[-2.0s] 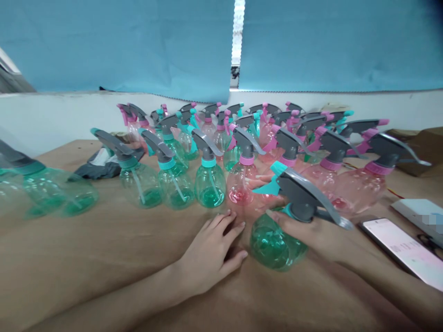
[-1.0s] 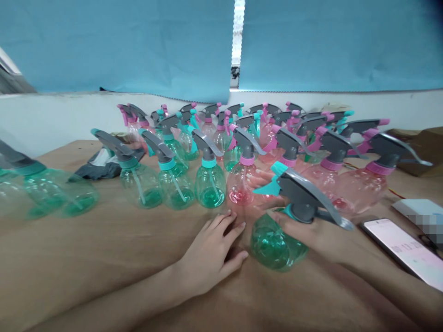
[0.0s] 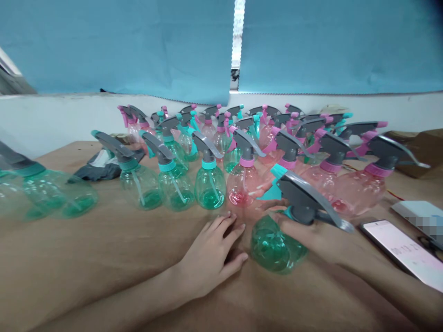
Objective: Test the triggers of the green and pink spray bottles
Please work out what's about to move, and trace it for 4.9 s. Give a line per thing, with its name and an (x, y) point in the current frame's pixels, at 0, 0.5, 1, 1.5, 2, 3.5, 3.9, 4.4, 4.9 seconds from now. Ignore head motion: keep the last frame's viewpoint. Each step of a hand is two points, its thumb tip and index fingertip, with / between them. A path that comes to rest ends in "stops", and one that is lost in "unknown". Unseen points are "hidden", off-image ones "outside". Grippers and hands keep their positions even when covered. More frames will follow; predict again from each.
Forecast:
right hand: (271, 216)/(270, 213) (268, 212)/(269, 214) (269, 209)/(265, 212) (268, 209)/(265, 214) (269, 209)/(263, 213) (272, 209)/(271, 215) (272, 211)/(272, 217) (268, 208)/(273, 225) unknown

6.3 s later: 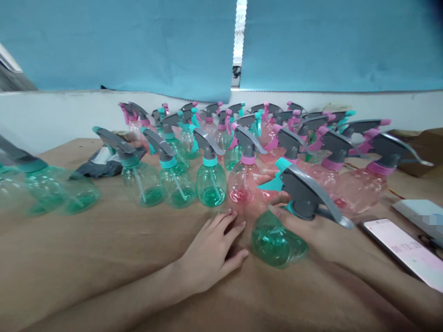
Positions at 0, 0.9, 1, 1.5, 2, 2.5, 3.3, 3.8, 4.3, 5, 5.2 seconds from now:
green spray bottle with grey and teal trigger head: (286, 227) (286, 228) (288, 227) (287, 227) (287, 226) (267, 225) (108, 293) (44, 268) (85, 204) (96, 192) (95, 183)
green spray bottle with grey and teal trigger head: (140, 176) (140, 176) (140, 176) (140, 176) (140, 176) (140, 176) (140, 176) (140, 176) (140, 185) (136, 193) (131, 202)
left hand: (246, 253)/(245, 224) (246, 254)/(245, 225) (246, 253)/(246, 225) (246, 252)/(246, 224) (246, 252)/(245, 224) (242, 256)/(243, 229) (142, 316)/(102, 266) (58, 289)/(27, 257) (97, 218)/(68, 197) (108, 204)/(78, 186) (96, 209)/(59, 185)
right hand: (273, 203)/(268, 205) (272, 204)/(273, 213) (276, 208)/(282, 216) unknown

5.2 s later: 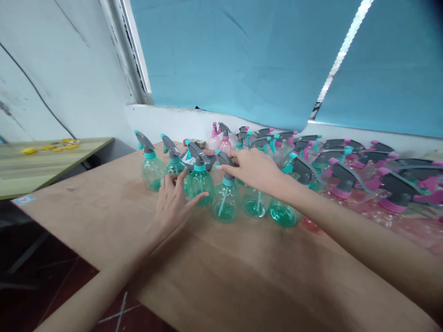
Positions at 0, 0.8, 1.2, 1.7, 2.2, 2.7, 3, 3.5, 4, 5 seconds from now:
green spray bottle with grey and teal trigger head: (226, 195) (296, 256) (359, 278) (373, 274) (382, 271) (400, 279) (406, 278) (398, 276) stops
left hand: (205, 193)/(190, 170) (310, 304)/(295, 232) outside/(360, 256) (378, 328)/(362, 247) (337, 289)/(331, 243) (335, 285)/(327, 245) (332, 282)/(325, 245) (333, 281)/(327, 247) unknown
right hand: (221, 166)/(228, 167) (334, 290)/(314, 228) (372, 256)/(361, 221) (384, 249)/(377, 241) (393, 246)/(366, 225) (418, 252)/(432, 266) (424, 248)/(420, 251) (407, 245)/(393, 251) (406, 243)/(398, 257) (402, 244)/(393, 252)

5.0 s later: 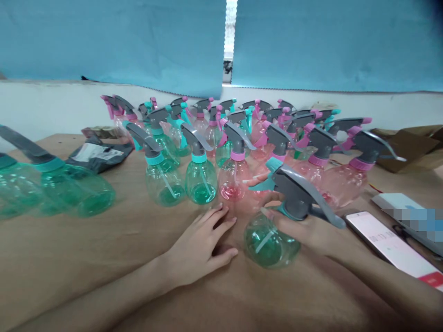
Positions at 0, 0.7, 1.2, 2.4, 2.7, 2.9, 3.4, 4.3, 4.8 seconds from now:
right hand: (263, 207)/(260, 216) (266, 211)/(270, 221) (259, 206)/(255, 197) (262, 204)/(248, 201) (262, 204)/(259, 208) (262, 204)/(261, 210) (263, 204)/(260, 207) (260, 205)/(258, 202) (256, 203)/(254, 195)

